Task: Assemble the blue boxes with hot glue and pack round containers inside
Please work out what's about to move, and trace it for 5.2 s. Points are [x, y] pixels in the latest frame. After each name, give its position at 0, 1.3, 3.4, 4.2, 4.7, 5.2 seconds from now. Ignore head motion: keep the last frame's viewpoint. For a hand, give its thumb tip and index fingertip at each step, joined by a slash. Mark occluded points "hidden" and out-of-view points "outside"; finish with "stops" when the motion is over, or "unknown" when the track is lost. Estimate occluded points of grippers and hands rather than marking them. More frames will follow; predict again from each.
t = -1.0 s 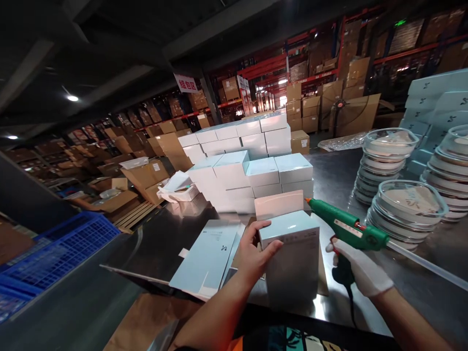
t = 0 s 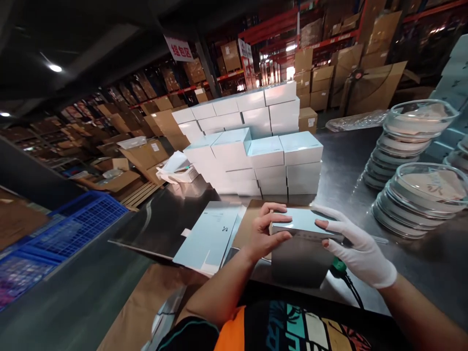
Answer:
green hot glue gun: [338, 265] [338, 265] hidden hidden [318, 235] [318, 235]
light blue box: [301, 244] [311, 200] [277, 234] [282, 237] [289, 242] [284, 244]
round clear lidded container: [431, 188] [438, 170] hidden hidden hidden hidden
left hand: [295, 237]/[290, 222] [285, 228]/[270, 202] [269, 229]/[260, 216] [270, 229]/[262, 216] [277, 235]/[270, 222] [274, 241]/[278, 233]
right hand: [323, 238]/[315, 225] outside unknown

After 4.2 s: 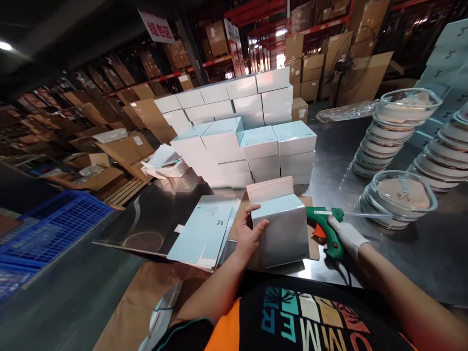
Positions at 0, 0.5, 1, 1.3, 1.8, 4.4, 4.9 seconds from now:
light blue box: [280, 226] [286, 231] [284, 234] [285, 232] hidden [258, 127] [258, 127]
light blue box: [205, 231] [205, 231] [205, 231] [205, 231] [211, 229] [283, 235] [284, 225]
left hand: [267, 219]/[259, 207] [275, 224]/[267, 213] [272, 231]/[275, 223] [270, 235]/[270, 217] [205, 216]/[191, 210] [270, 224]/[258, 205] [290, 232]/[276, 212]

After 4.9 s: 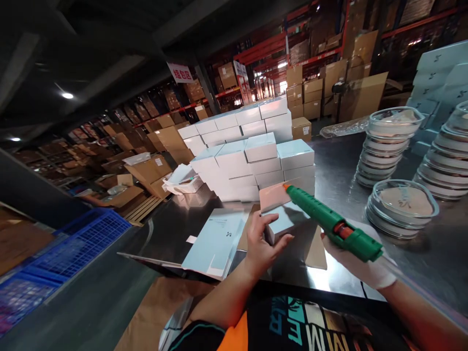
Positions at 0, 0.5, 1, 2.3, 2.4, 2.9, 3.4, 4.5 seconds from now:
green hot glue gun: hidden [330, 239] [338, 249] [338, 249] [338, 249] [338, 249] [338, 249] [334, 217]
light blue box: [285, 229] [292, 240] [301, 244] [367, 195] [362, 194] [302, 208] [298, 233] [269, 230]
round clear lidded container: [404, 202] [404, 202] [404, 202] hidden hidden [400, 193] [294, 222] hidden
left hand: [290, 234]/[278, 217] [274, 223]/[268, 212] [284, 230]/[274, 212] [345, 225]/[349, 212] [344, 222]/[350, 210] [286, 238]/[272, 213] [288, 257]/[273, 231] [254, 226]/[250, 219]

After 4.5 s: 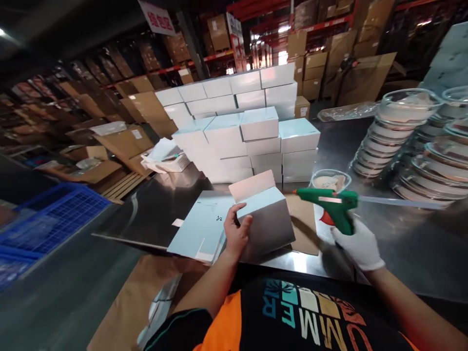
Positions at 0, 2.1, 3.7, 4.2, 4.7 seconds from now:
green hot glue gun: [333, 205] [338, 223] stops
light blue box: [265, 216] [285, 218] [302, 118] stops
light blue box: [203, 225] [203, 225] [208, 224] [269, 218] [303, 213]
left hand: [250, 213]/[244, 205] [272, 218]/[269, 207] [198, 213]/[186, 204] [250, 218]/[257, 208] unknown

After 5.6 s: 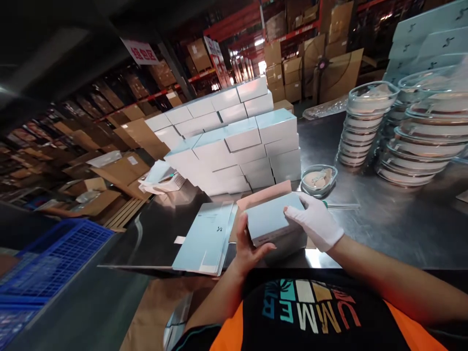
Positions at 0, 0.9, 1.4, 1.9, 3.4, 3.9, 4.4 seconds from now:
green hot glue gun: [324, 205] [320, 198] [322, 193] [326, 186] [317, 217] stops
light blue box: [274, 222] [267, 221] [277, 213] [276, 221] [262, 193] [276, 196] hidden
round clear lidded container: [319, 180] [319, 180] [319, 180] [319, 180] [322, 175] [334, 164] hidden
left hand: [271, 246]/[242, 215] [238, 214]/[238, 202] [278, 215]/[266, 201] [265, 211]/[257, 200] [243, 201]/[225, 175] [263, 221]/[247, 203] unknown
right hand: [283, 206]/[284, 200] [325, 214]/[326, 204] unknown

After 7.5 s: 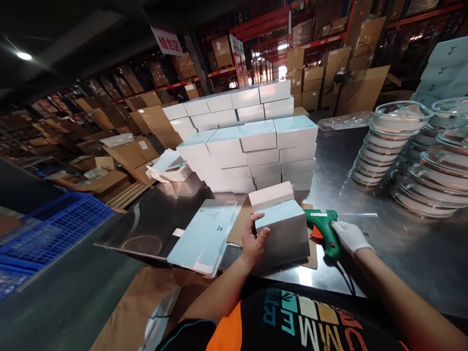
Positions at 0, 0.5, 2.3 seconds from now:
green hot glue gun: [323, 226] [325, 250] [325, 250]
light blue box: [280, 229] [285, 230] [291, 224]
left hand: [268, 228]/[262, 216] [276, 232]/[268, 219] [274, 244]/[264, 216]
right hand: [325, 214]/[331, 227] [293, 211]/[291, 201] [298, 223]/[299, 207]

